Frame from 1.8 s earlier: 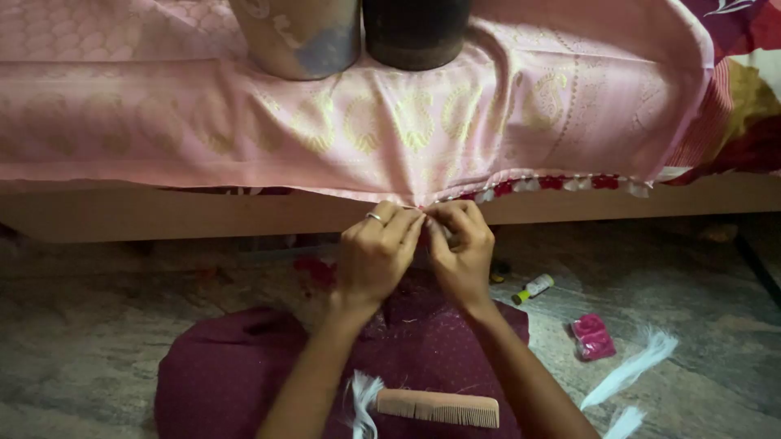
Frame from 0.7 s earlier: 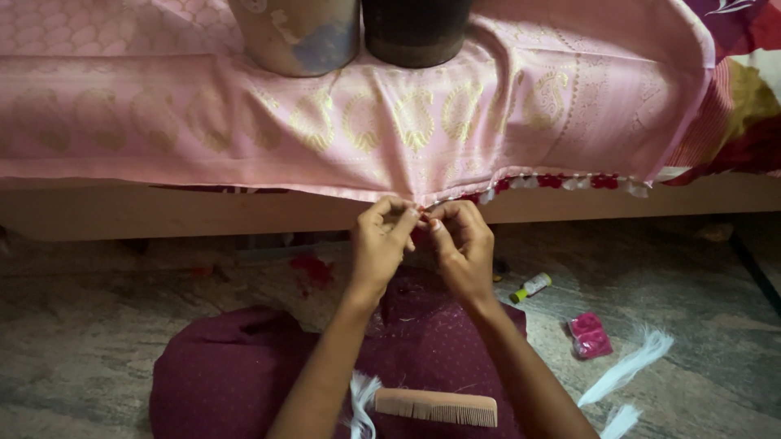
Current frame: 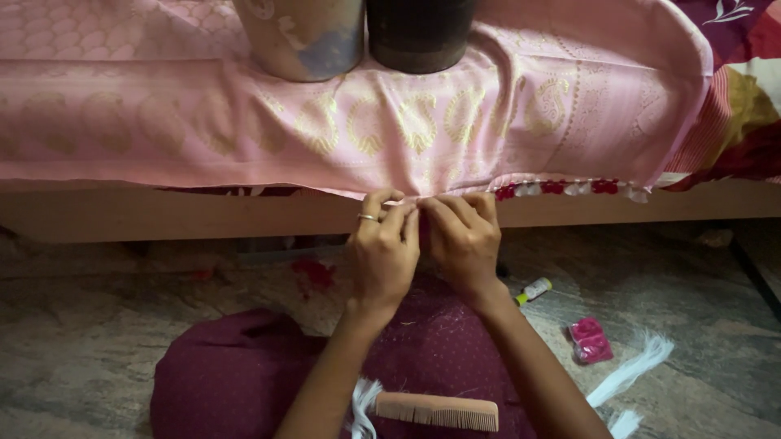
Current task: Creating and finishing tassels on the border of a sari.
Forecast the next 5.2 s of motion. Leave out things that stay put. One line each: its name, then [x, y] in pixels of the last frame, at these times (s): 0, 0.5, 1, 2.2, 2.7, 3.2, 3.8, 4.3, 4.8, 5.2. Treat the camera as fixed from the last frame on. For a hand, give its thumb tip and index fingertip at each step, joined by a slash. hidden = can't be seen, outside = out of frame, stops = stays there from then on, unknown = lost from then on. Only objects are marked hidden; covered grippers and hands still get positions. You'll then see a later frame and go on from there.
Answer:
black-handled metal scissors: hidden hidden hidden hidden hidden [477, 377] [493, 302] [501, 306] [527, 278] [528, 254]
magenta silk thread bundle: [423, 228] [425, 231] [425, 225] [413, 219] stops
left hand: [415, 210]/[410, 204] [416, 213]/[415, 208] [407, 203]/[413, 217] [417, 223]/[407, 222] [399, 224]/[403, 229] [399, 216]/[408, 219] [406, 224]/[410, 227] [403, 223]/[404, 222] [415, 212]/[414, 204] [416, 222]/[426, 220]
right hand: [431, 207]/[425, 199] [432, 221]/[430, 216] [448, 204]/[451, 200] [439, 283]/[438, 277] unknown

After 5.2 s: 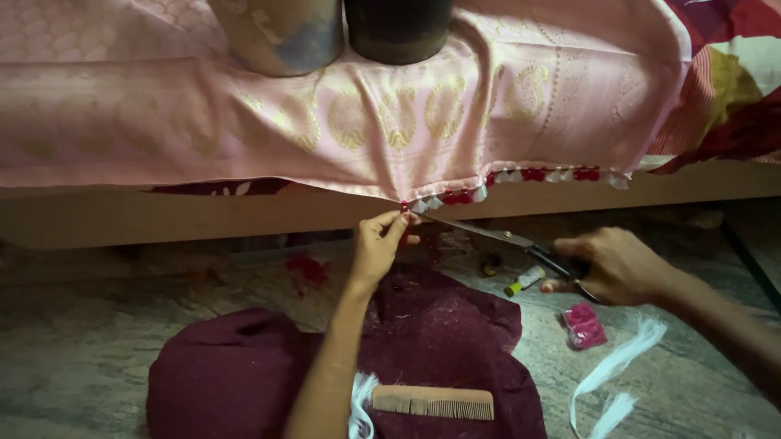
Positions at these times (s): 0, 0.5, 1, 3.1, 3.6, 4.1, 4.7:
black-handled metal scissors: [519, 243] [505, 223] [498, 223] hidden outside outside hidden
magenta silk thread bundle: [404, 216] [401, 217] [400, 220] [344, 258] [331, 263] [342, 294] [429, 317]
left hand: [407, 215]/[416, 214] [402, 224]/[412, 224] [401, 227]/[413, 227] [336, 241]/[348, 236] [320, 248]/[331, 243] [329, 278]/[337, 273] [311, 244]/[311, 243]
right hand: [545, 291]/[562, 276] [528, 268]/[529, 229] [525, 265]/[520, 229] unknown

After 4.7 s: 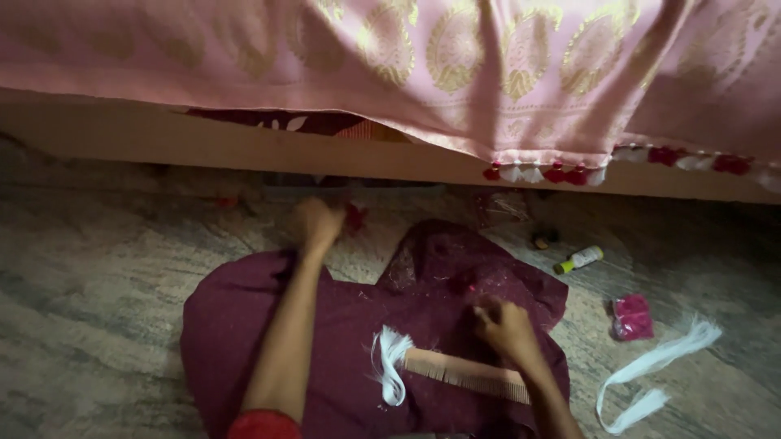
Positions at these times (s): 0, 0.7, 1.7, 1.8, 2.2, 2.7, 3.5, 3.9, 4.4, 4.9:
magenta silk thread bundle: [473, 294] [517, 283] [476, 195] [477, 200] [494, 198] [471, 196] hidden hidden [480, 233] [475, 219]
left hand: [361, 198]/[360, 196] [469, 175]/[472, 164] [463, 151]/[473, 147] [450, 143]/[473, 141] [455, 155]/[462, 160] [470, 161]/[473, 163] [412, 145]/[472, 132] [425, 140]/[487, 134] [432, 141]/[456, 141] [447, 141]/[441, 142]
right hand: [477, 313]/[478, 307] [526, 276]/[520, 268] [494, 167]/[494, 165] [496, 179]/[498, 174] [538, 168]/[536, 170] [490, 169]/[485, 165] [462, 240]/[460, 229] [444, 250]/[446, 234] [505, 206]/[500, 203] [488, 196]/[480, 186]

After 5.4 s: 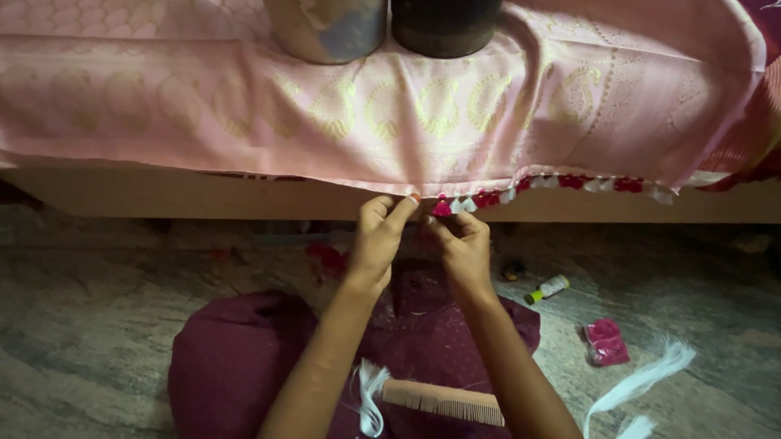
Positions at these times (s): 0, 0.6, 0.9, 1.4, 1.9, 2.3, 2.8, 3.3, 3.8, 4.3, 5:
magenta silk thread bundle: [427, 241] [422, 237] [418, 234] [412, 242] [426, 243] [422, 241] [423, 241] [428, 236] [429, 226] hidden hidden
left hand: [414, 197]/[421, 203] [413, 199]/[415, 208] [412, 200]/[416, 212] [414, 197]/[421, 208] [415, 197]/[419, 207] [416, 197]/[425, 203] [416, 197]/[421, 206] [415, 197]/[421, 205] [420, 205]/[421, 209] [415, 189]/[430, 198] [449, 221]/[448, 210]
right hand: [428, 219]/[424, 212] [426, 218]/[423, 209] [425, 218]/[422, 210] [424, 216]/[419, 210] [433, 221]/[431, 215] [429, 217]/[426, 211] [429, 218]/[426, 210] [431, 216]/[429, 210] [438, 214]/[451, 192] [426, 217]/[420, 210] [454, 218]/[452, 213]

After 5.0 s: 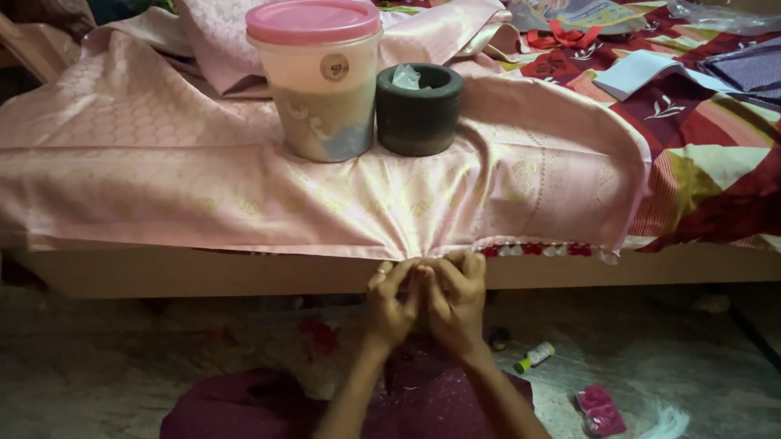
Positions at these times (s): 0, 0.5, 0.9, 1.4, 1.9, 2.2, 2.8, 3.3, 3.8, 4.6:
magenta silk thread bundle: hidden [418, 268] [414, 274] [413, 273] [409, 277] [409, 257] [408, 256] [413, 276] [405, 286] [407, 278]
left hand: [422, 268]/[422, 259] [410, 261]/[421, 259] [406, 261]/[418, 259] [403, 263]/[417, 259] [399, 263]/[416, 257] [399, 262]/[411, 269] [407, 273]/[408, 254] [405, 266]/[395, 267] [401, 275]/[391, 280] [392, 281]/[386, 271]
right hand: [426, 265]/[425, 261] [421, 232]/[417, 230] [420, 227]/[416, 226] [419, 225]/[416, 224] [421, 222]/[416, 219] [425, 214]/[420, 209] [431, 213]/[425, 211] [432, 290]/[427, 292] [408, 341]/[398, 331] [406, 281]/[400, 284]

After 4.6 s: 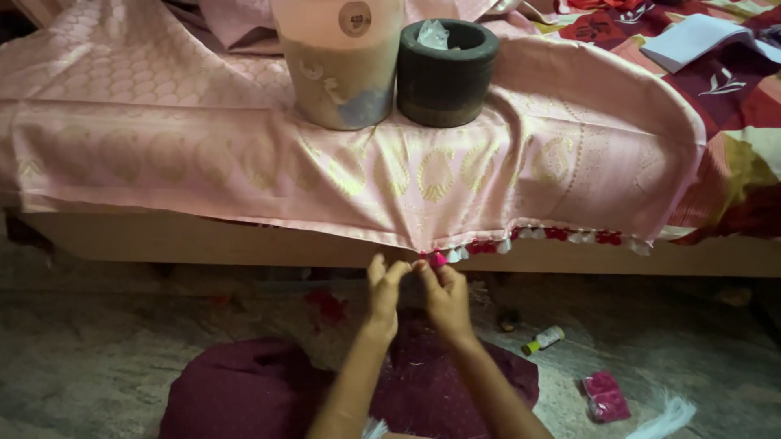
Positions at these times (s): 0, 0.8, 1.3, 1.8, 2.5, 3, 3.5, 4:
peach plastic comb: hidden outside outside [438, 407] [469, 363] [506, 289] [506, 306] [528, 314]
magenta silk thread bundle: [422, 262] [426, 265] [426, 261] [424, 265] [423, 265] [419, 283] [428, 279] [437, 274]
left hand: [406, 264]/[400, 252] [424, 271]/[420, 263] [420, 250]/[423, 258] [421, 255]/[429, 260] [421, 255]/[426, 261] [422, 259]/[431, 262] [424, 261]/[432, 264] [438, 263]/[442, 263]
right hand: [421, 265]/[415, 268] [426, 254]/[423, 250] [427, 266]/[415, 266] [426, 292]/[420, 280] [482, 368]/[467, 355] [481, 303]/[464, 272] [493, 313]/[484, 294] [491, 283]/[475, 277]

